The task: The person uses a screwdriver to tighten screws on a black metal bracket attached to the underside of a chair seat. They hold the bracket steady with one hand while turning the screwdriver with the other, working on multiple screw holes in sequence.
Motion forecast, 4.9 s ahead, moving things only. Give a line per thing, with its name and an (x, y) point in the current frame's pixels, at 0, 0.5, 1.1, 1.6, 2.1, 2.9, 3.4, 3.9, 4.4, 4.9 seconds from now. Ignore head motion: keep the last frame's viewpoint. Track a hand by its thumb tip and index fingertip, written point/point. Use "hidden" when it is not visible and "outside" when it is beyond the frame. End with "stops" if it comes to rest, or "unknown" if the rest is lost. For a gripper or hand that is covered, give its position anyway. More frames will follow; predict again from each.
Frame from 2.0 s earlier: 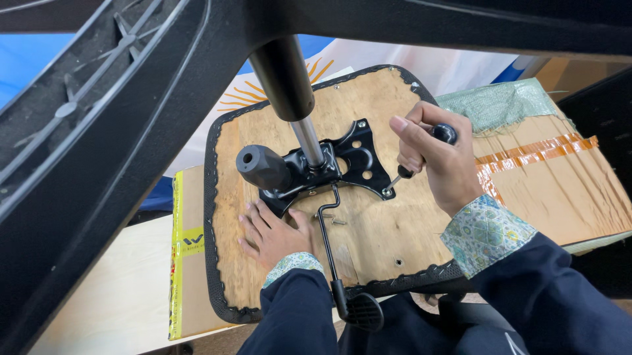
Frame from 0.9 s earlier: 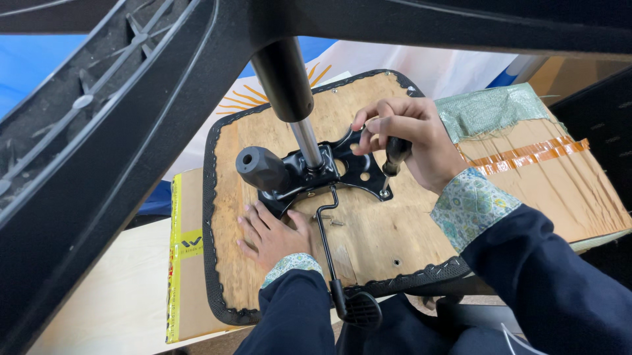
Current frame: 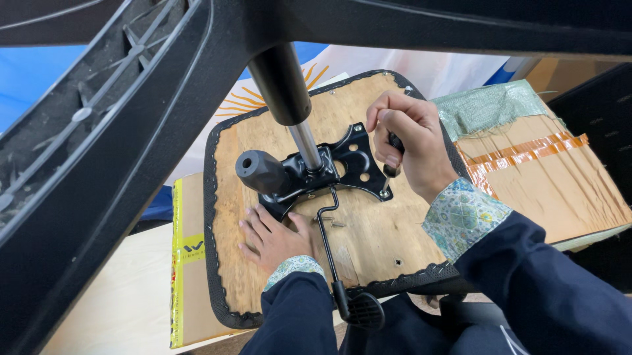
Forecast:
black-handled screwdriver: (392, 165) (394, 165) (389, 162) (400, 158) (396, 164) (413, 168) (416, 178) (415, 173) (416, 164) (418, 168)
right hand: (384, 113)/(375, 130) (394, 111)/(380, 126) (368, 120)/(372, 150) (383, 87)/(404, 138) (378, 90)/(396, 138) (422, 94)/(436, 146) (428, 118)/(446, 166) (416, 105)/(430, 154) (425, 94)/(420, 132) (424, 187)/(422, 159)

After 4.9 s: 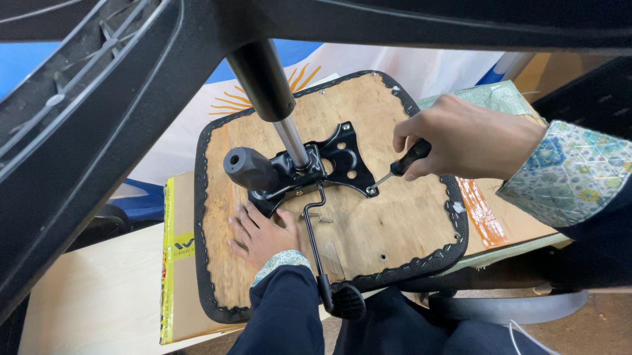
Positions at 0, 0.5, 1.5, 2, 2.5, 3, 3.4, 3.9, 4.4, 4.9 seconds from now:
black-handled screwdriver: (403, 163) (387, 166) (397, 168) (385, 164) (382, 160) (386, 158) (375, 163) (371, 161) (363, 182) hidden
right hand: (409, 181)/(407, 154) (411, 161)/(410, 152) (410, 174)/(409, 159) (416, 150)/(382, 160) (414, 149)/(379, 158) (423, 150)/(386, 156) (403, 150)/(374, 159) (384, 146)/(374, 150) (377, 148)/(380, 148) (356, 170)/(358, 166)

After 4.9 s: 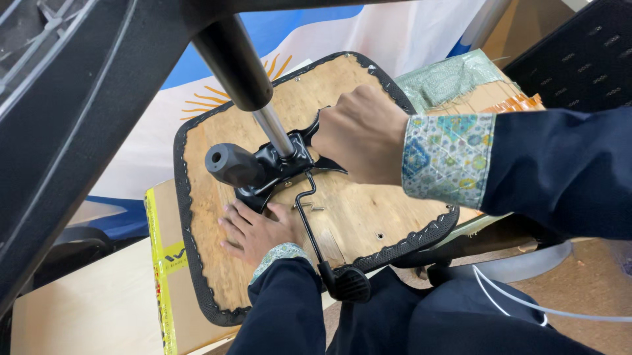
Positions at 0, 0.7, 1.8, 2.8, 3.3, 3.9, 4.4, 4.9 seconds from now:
black-handled screwdriver: hidden hidden (383, 154) (389, 147) (392, 144) (394, 174) (392, 179) (395, 179)
left hand: (272, 207)/(233, 203) (270, 208)/(233, 202) (266, 210)/(230, 203) (267, 209)/(228, 202) (266, 211)/(230, 204) (261, 209)/(226, 202) (287, 192)/(295, 188) (372, 169)/(365, 157)
right hand: (345, 154)/(347, 149) (357, 155)/(355, 136) (394, 158)/(405, 142) (358, 158)/(349, 145) (402, 147)/(418, 142) (400, 173)/(399, 191) (388, 180)/(391, 191) (393, 178)/(393, 188)

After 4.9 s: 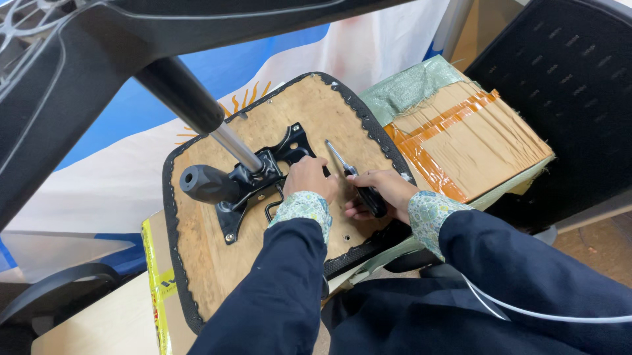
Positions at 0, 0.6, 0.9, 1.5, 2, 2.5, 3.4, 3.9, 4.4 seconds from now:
black-handled screwdriver: (354, 178) (353, 178) (355, 178) (354, 176) (361, 190) (364, 185) (322, 128) (265, 129) (292, 146)
left hand: (333, 173)/(326, 162) (330, 180)/(326, 178) (330, 178)/(325, 178) (328, 178)/(326, 178) (351, 203)/(364, 168) (359, 201)/(381, 169) (359, 104)/(338, 132) (281, 92)/(281, 119) (298, 104)/(296, 123)
right hand: (351, 178)/(355, 187) (350, 177)/(352, 189) (351, 177)/(351, 190) (353, 176)/(352, 189) (370, 170)/(356, 185) (379, 177)/(365, 184) (375, 163)/(349, 172) stops

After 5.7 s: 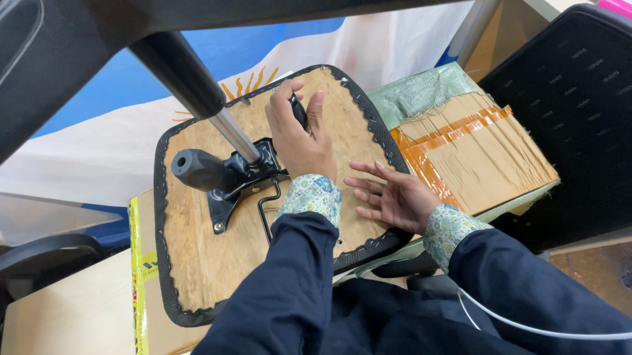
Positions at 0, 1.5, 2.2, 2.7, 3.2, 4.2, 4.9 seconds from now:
black-handled screwdriver: (299, 116) (327, 103) (287, 130) (314, 145) (316, 138) (293, 96) (309, 140)
left hand: (323, 87)/(300, 86) (344, 72)/(331, 91) (274, 90)/(299, 109) (292, 90)/(306, 116) (296, 75)/(303, 93) (278, 79)/(307, 106) (288, 70)/(298, 100)

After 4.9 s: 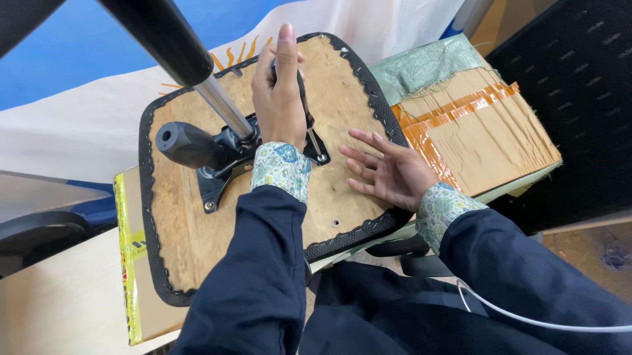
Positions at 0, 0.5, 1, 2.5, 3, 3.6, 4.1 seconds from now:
black-handled screwdriver: (307, 115) (302, 102) (304, 122) (331, 125) (345, 119) (332, 123) (328, 115)
silver screw: (322, 158) (321, 160) (321, 163) (306, 158) (312, 158) (305, 157) (307, 155)
left hand: (284, 37)/(295, 72) (274, 72)/(303, 97) (282, 61)/(291, 96) (275, 155)/(268, 170) (265, 153)/(274, 171) (264, 150)/(271, 166) (265, 147)/(273, 166)
right hand: (377, 136)/(350, 134) (375, 138)/(347, 134) (373, 146)/(348, 143) (353, 133)/(366, 102) (354, 131)/(368, 103) (347, 130)/(359, 111) (346, 88)/(323, 98)

